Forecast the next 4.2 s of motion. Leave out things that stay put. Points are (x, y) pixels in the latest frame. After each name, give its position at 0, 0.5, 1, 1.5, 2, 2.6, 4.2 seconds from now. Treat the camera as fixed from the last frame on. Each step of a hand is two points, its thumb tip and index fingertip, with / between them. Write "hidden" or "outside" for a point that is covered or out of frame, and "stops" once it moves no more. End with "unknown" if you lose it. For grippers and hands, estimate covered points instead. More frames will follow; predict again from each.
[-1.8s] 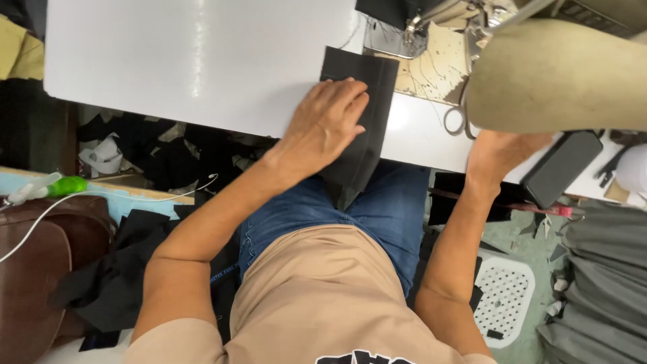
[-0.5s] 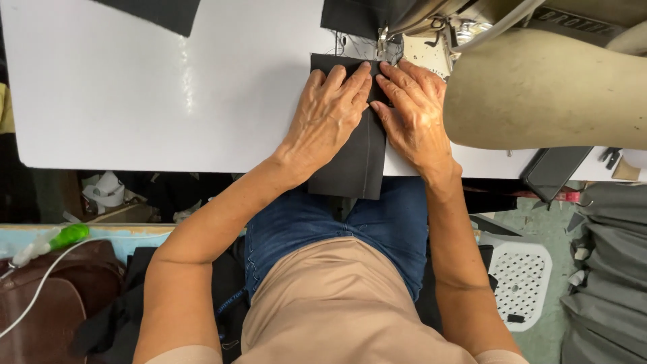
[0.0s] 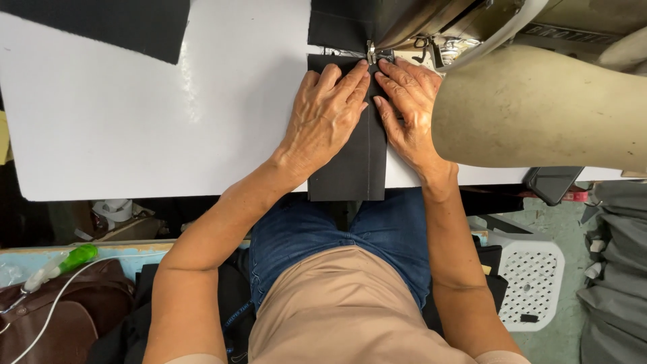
left hand: (364, 97)/(365, 70) (362, 99)/(366, 71) (361, 92)/(372, 74) (363, 94)/(376, 78) (361, 95)/(374, 76) (360, 89)/(374, 71) (309, 119)/(316, 103)
right hand: (374, 96)/(376, 74) (378, 92)/(377, 71) (375, 94)/(378, 70) (402, 120)/(401, 103) (616, 135)/(646, 114) (609, 124)/(633, 104) (414, 166)/(379, 154)

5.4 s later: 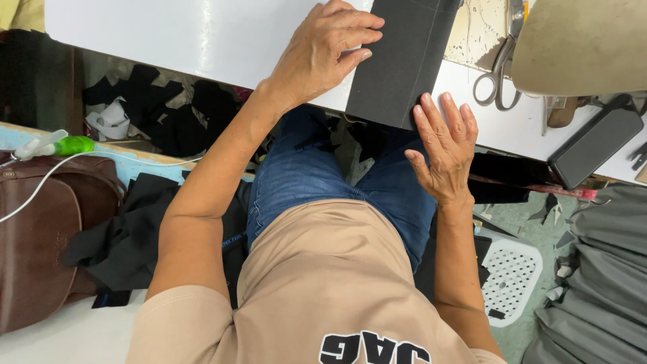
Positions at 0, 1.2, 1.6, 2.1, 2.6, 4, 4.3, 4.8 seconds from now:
black fabric piece: (402, 51) (412, 45) (415, 38) (420, 21) outside outside outside outside
left hand: (369, 54)/(379, 37) (398, 109)/(414, 110) (397, 105)/(413, 108) (397, 92)/(415, 96) (402, 75)/(419, 79) (414, 11)/(433, 8) (413, 1)/outside outside
right hand: (409, 152)/(416, 108) (406, 138)/(416, 108) (410, 136)/(420, 109) (411, 121)/(423, 96) (416, 100)/(429, 74) (437, 28)/(452, 1) (438, 18)/outside (499, 90)/(547, 71)

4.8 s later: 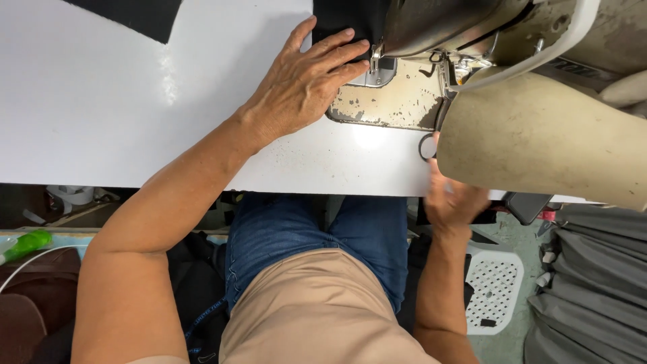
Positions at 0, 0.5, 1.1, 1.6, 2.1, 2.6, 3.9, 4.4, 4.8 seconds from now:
black fabric piece: (349, 16) outside outside outside outside outside outside (294, 2) (297, 4)
black fabric piece: (346, 34) (346, 34) (346, 34) (346, 34) (346, 34) outside outside stops
large scissors with black handles: (437, 126) hidden hidden hidden hidden (439, 165) (398, 179) stops
left hand: (338, 78)/(365, 62) (340, 70)/(376, 58) (343, 69)/(375, 59) (342, 48)/(363, 49) (378, 12)/(364, 14) outside outside stops
right hand: (438, 158)/(475, 148) (592, 143)/(619, 131) (564, 146)/(589, 132) (516, 170)/(525, 160) (435, 150)/(432, 140) (448, 168)/(448, 182) (402, 231)/(405, 213) (400, 232)/(403, 213) (396, 231)/(399, 211)

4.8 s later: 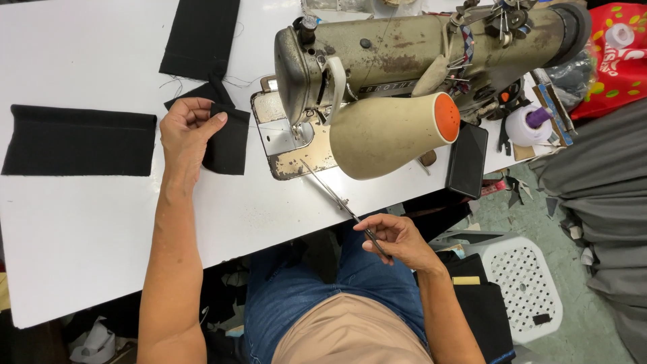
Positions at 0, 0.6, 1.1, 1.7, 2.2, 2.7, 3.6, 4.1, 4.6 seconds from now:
black fabric piece: (222, 123) (223, 134) (222, 138) (225, 145) (231, 136) (234, 176) (201, 263) (194, 265) (192, 267)
black fabric piece: (201, 35) (201, 35) (201, 35) (201, 35) (201, 35) (213, 100) (213, 196) stops
large scissors with black handles: (346, 207) (322, 204) (293, 189) (289, 187) (291, 175) (317, 196) (297, 238) (290, 238) (287, 237)
left hand: (224, 116)/(211, 105) (223, 115)/(204, 103) (224, 117)/(209, 107) (230, 123)/(215, 113) (230, 119)/(210, 105) (233, 130)/(227, 119) (235, 224)/(234, 202) (231, 233)/(233, 206) (231, 233)/(222, 188)
right hand: (364, 247)/(359, 230) (341, 234)/(335, 212) (325, 205)/(309, 192) (314, 204)/(307, 190) (314, 201)/(306, 188) (331, 223)/(326, 207) (332, 258)/(319, 238) (326, 256)/(313, 237) (318, 261)/(308, 237)

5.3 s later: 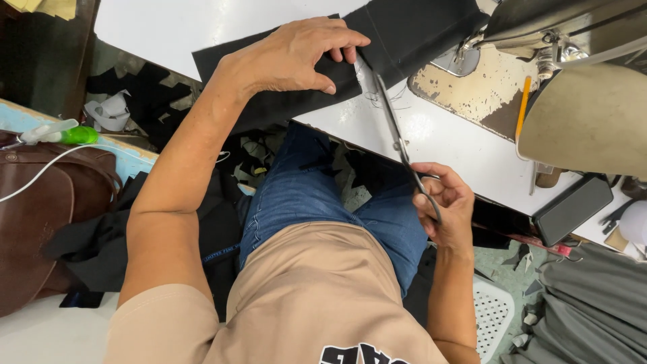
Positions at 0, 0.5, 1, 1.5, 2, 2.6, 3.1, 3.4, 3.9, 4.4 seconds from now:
black fabric piece: (275, 93) (286, 104) (330, 121) (303, 119) (276, 122) (265, 137) (261, 137) (260, 138) (275, 137) (318, 136)
large scissors with black handles: (400, 144) (443, 172) (452, 179) (397, 167) (364, 165) (340, 158) (338, 155) (331, 147) (377, 164) (389, 179)
left hand: (332, 92)/(365, 44) (352, 93)/(349, 70) (377, 97)/(366, 88) (345, 117)/(347, 87) (299, 117)/(298, 98) (287, 136)/(282, 112) (283, 135)/(279, 113) (282, 135)/(277, 113) (309, 122)/(314, 111) (366, 126)/(364, 118)
right hand: (415, 195)/(415, 166) (442, 219)/(458, 195) (425, 224)/(441, 230) (401, 214)/(401, 220) (388, 203)/(377, 215) (363, 195)/(369, 205) (365, 189)/(368, 204) (353, 185)/(369, 199) (391, 218)/(387, 216) (397, 235)/(392, 230)

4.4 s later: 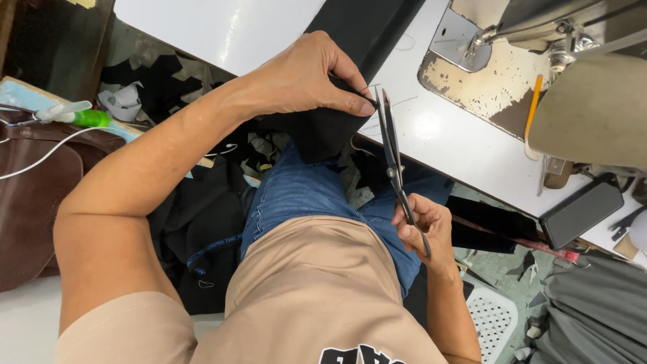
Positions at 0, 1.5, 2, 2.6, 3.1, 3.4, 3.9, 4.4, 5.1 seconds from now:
black fabric piece: (326, 123) (335, 132) (369, 114) (395, 94) (402, 100) (408, 104) (400, 110) (400, 118) (396, 124)
large scissors with black handles: (394, 172) (398, 171) (425, 174) (459, 185) (451, 190) (461, 187) (452, 179) (450, 173) (446, 170)
left hand: (374, 113)/(372, 107) (382, 120)/(378, 121) (429, 75)/(429, 70) (437, 64)/(434, 36) (465, 106)/(465, 88) (476, 113)/(468, 107) (467, 120)/(464, 110) (466, 126)/(462, 119) (460, 129)/(453, 122)
right hand: (400, 226)/(395, 223) (394, 227)/(400, 226) (416, 226)/(414, 227) (440, 225)/(439, 237) (430, 234)/(433, 242) (441, 232)/(436, 235) (433, 225)/(430, 226) (427, 217)/(426, 219) (422, 209)/(425, 216)

